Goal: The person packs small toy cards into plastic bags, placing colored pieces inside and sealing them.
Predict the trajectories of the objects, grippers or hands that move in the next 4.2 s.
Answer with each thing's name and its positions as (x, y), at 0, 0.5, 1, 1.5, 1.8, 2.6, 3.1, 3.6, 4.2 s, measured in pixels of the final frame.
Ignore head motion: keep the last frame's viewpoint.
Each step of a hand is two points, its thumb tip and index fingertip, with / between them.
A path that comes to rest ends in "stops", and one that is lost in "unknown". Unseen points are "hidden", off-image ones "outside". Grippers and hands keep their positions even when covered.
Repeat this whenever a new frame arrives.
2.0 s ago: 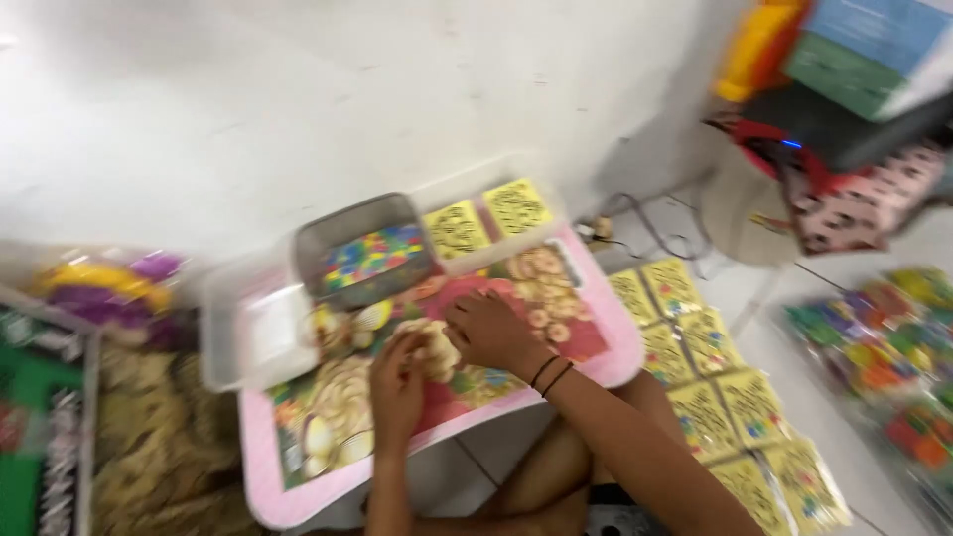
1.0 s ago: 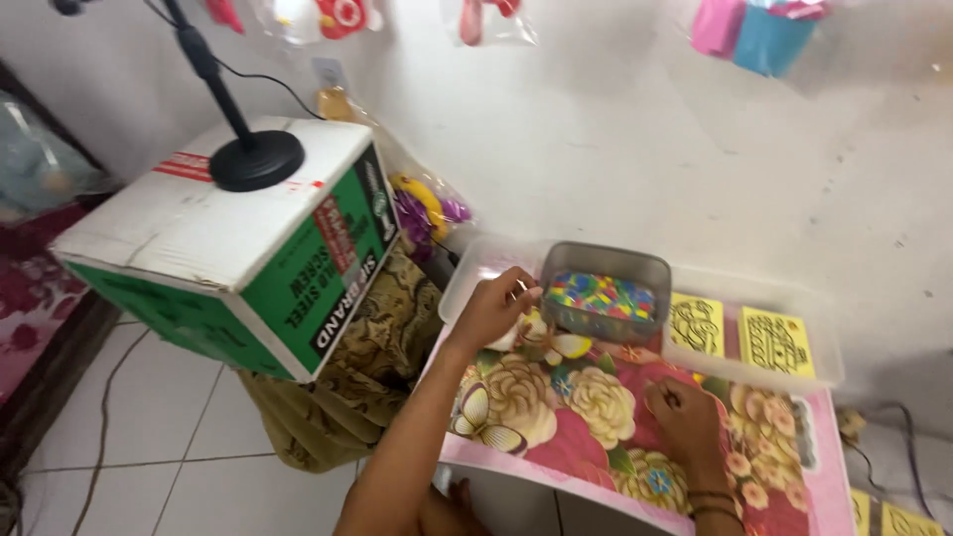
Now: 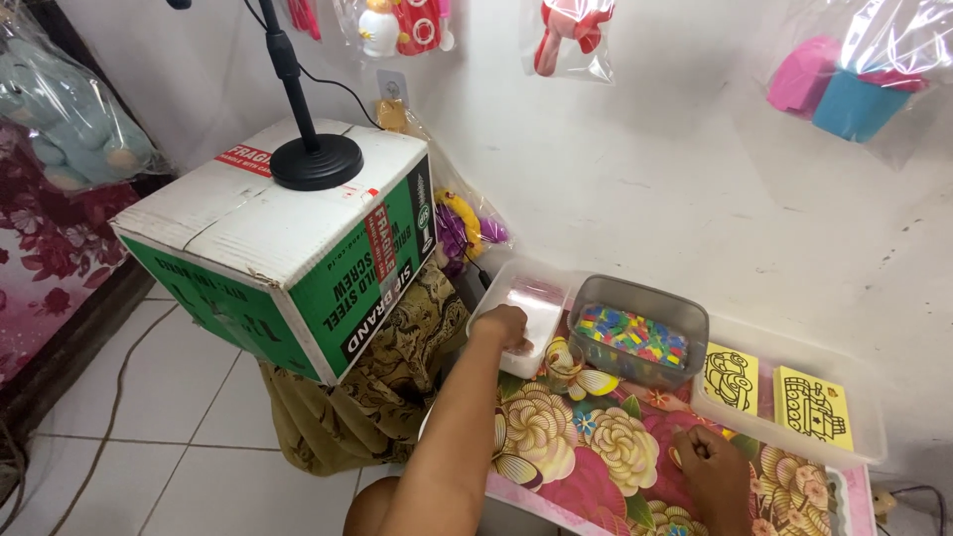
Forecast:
clear plastic bag: (527, 319) (546, 298) (689, 425) (688, 436) (676, 420) stops
left hand: (524, 350)/(516, 338) (558, 288)/(548, 278) (644, 432)/(650, 415) (657, 449)/(677, 426) (652, 415)/(633, 365) (646, 421)/(642, 397) (630, 396)/(635, 411) (629, 395)/(623, 414) (627, 395)/(624, 412)
right hand: (680, 436)/(686, 465) (684, 438)/(691, 462) (776, 454)/(745, 465) (717, 440)/(714, 438) (727, 437)/(719, 433) (728, 436)/(717, 432) (714, 432)/(717, 427) (730, 434)/(729, 440) (730, 436)/(720, 448)

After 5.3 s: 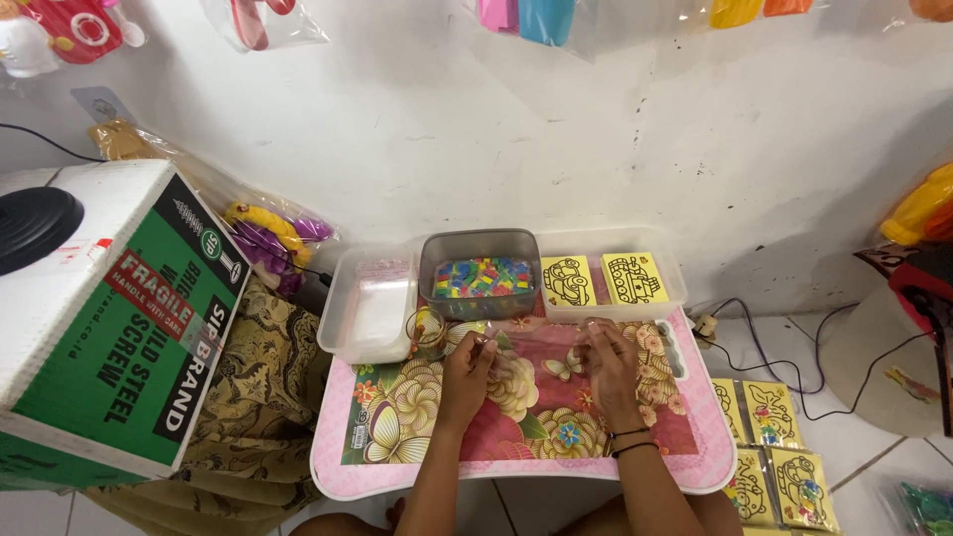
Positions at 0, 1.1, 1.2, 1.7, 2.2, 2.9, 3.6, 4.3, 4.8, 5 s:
clear plastic bag: (536, 345) (527, 349) (527, 351) (528, 346) (529, 348) (521, 346) stops
yellow tank picture card: (633, 278) (633, 278) (633, 278) (623, 271) (625, 259) (603, 321) (607, 339) stops
left hand: (494, 339)/(498, 355) (477, 336)/(487, 349) (476, 336)/(488, 348) (480, 333)/(490, 344) (478, 337)/(489, 345) (470, 338)/(480, 348) stops
right hand: (594, 327)/(577, 340) (627, 307)/(631, 305) (638, 277)/(638, 276) (613, 289)/(635, 283) (648, 260)/(649, 255) (607, 338)/(643, 311) (624, 350)/(652, 341) (625, 353)/(654, 332) stops

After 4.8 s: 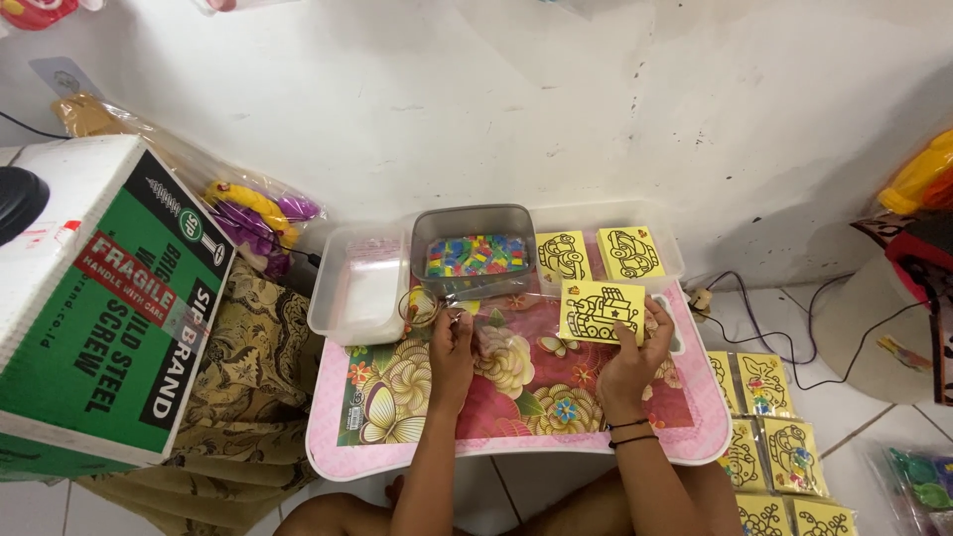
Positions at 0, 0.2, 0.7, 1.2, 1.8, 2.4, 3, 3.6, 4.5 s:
clear plastic bag: (517, 323) (518, 323) (519, 323) (520, 322) (527, 321) (534, 321) (536, 322) (535, 323) (523, 319)
yellow tank picture card: (602, 313) (601, 313) (593, 313) (591, 314) (579, 314) (558, 318) (543, 322) (536, 323) (525, 320)
left hand: (467, 316)/(477, 321) (465, 315)/(475, 323) (473, 317)/(483, 327) (475, 319)/(485, 328) (484, 321)/(493, 329) (485, 319)/(494, 328) (490, 321)/(496, 330) (498, 327)/(496, 322) (493, 330)/(493, 318)
right hand: (622, 323)/(653, 301) (624, 322)/(656, 299) (617, 322)/(646, 297) (614, 322)/(643, 297) (583, 315)/(623, 294) (583, 310)/(598, 301) (587, 312)/(600, 299) (582, 317)/(589, 296) (566, 322)/(587, 296)

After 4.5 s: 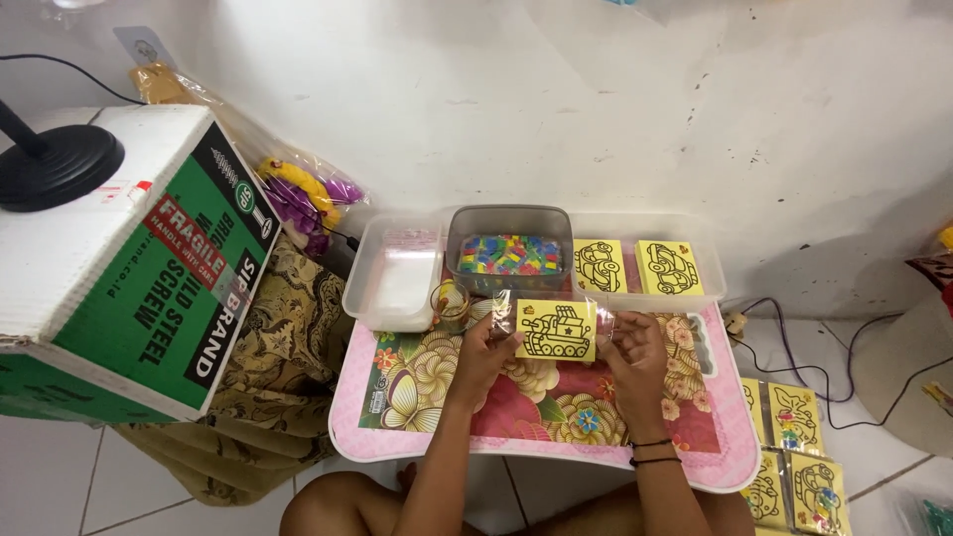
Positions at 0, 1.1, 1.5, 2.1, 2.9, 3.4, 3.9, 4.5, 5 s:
clear plastic bag: (552, 328) (552, 335) (555, 336) (558, 332) (551, 333) (541, 329) (529, 329) (545, 329) (556, 332)
yellow tank picture card: (555, 329) (537, 332) stops
bunch of small colored pieces: hidden hidden hidden hidden hidden hidden hidden (504, 240) (655, 311)
left hand: (522, 336)/(522, 323) (523, 336)/(522, 313) (515, 327)/(526, 329) stops
right hand: (597, 336)/(621, 312) (588, 345)/(594, 324) (600, 339)/(598, 321) (619, 333)/(624, 319) (615, 273)/(619, 262) (480, 259)/(477, 255) (477, 266)/(471, 253) (497, 254)/(503, 246) (644, 315)/(658, 316)

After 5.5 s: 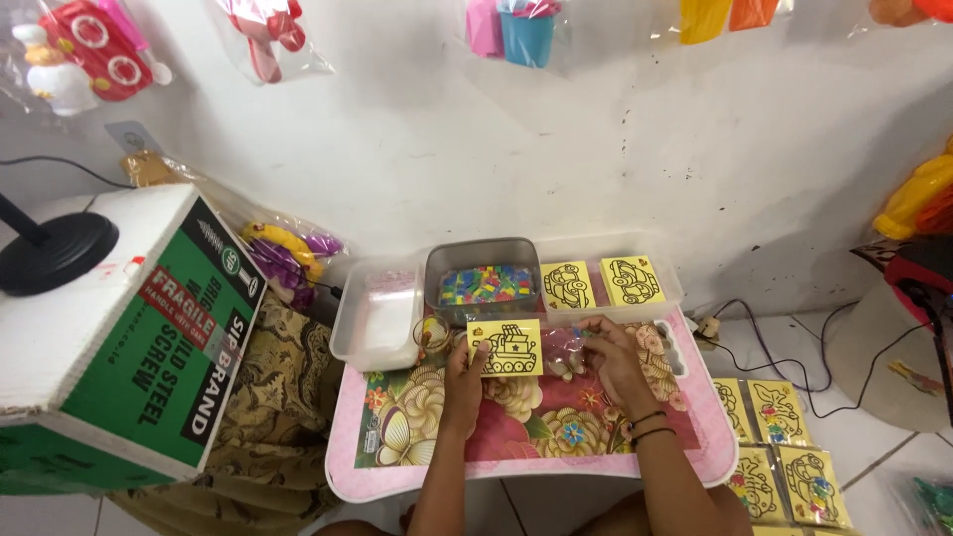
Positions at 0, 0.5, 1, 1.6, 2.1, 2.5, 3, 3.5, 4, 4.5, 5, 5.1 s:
clear plastic bag: (529, 348) (530, 351) (529, 346) (542, 359) (536, 379) (536, 378) (540, 377) (540, 377) (541, 379) (545, 380) (540, 359) (539, 360)
yellow tank picture card: (503, 348) (507, 351) (507, 348) (524, 361) (523, 381) (524, 380) (529, 381) (527, 379) (527, 381) (532, 384) (521, 364) (521, 363)
bunch of small colored pieces: (578, 342) (558, 351) (556, 339) (537, 348) (521, 363) (510, 360) (514, 362) (513, 356) (513, 357) (516, 360) (503, 345) (501, 345)
left hand: (482, 342)/(493, 338) (483, 345)/(495, 337) (489, 341)/(498, 349) (502, 354)/(510, 345) (507, 365)/(513, 364) (514, 357)/(493, 386) (509, 358)/(491, 390) (504, 354)/(488, 386) (507, 354)/(486, 388) (509, 355)/(487, 387) (490, 350)/(502, 355) (490, 351)/(502, 355)
right hand: (583, 340)/(579, 326) (575, 343)/(576, 332) (580, 341)/(586, 323) (550, 353)/(557, 324) (540, 378)/(546, 370) (537, 367)/(543, 360) (540, 368)/(544, 365) (545, 353)/(549, 357) (542, 355)/(542, 368) (539, 369)/(539, 366) (604, 320)/(586, 328) (608, 322)/(590, 324)

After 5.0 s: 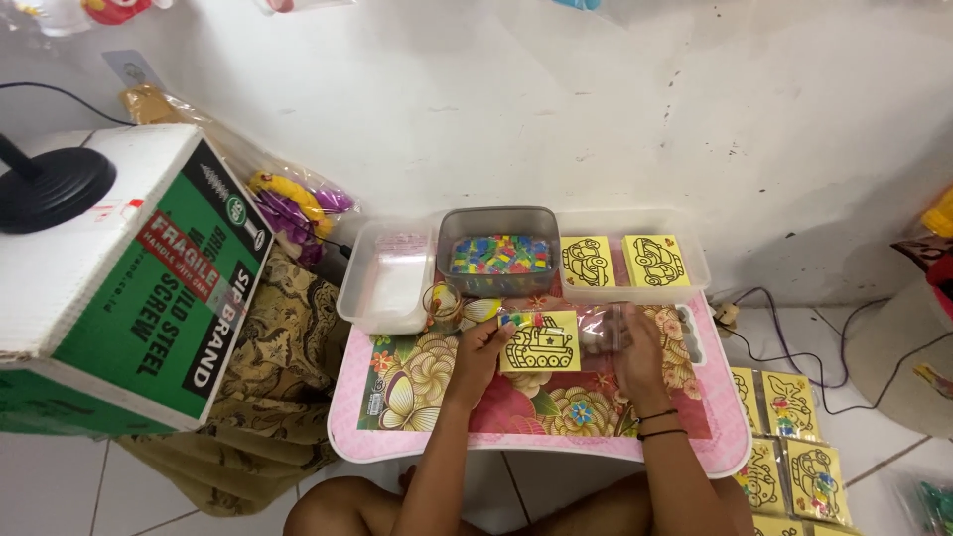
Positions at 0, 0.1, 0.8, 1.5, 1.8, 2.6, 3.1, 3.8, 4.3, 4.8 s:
clear plastic bag: (560, 338) (559, 339) (536, 346) (530, 339) (529, 342) (530, 341) (549, 335) (561, 336) (553, 334) (546, 337)
thin wooden stick: hidden hidden hidden hidden hidden hidden (532, 298) (613, 333) (588, 325) hidden
right hand: (632, 302)/(612, 309) (636, 304)/(616, 305) (496, 313)/(469, 290) (448, 316)/(442, 317) (454, 313)/(443, 313) (456, 300)/(454, 304) (537, 301)/(531, 297) (632, 333)/(628, 324) (574, 339)/(575, 342) (550, 353)/(551, 343)

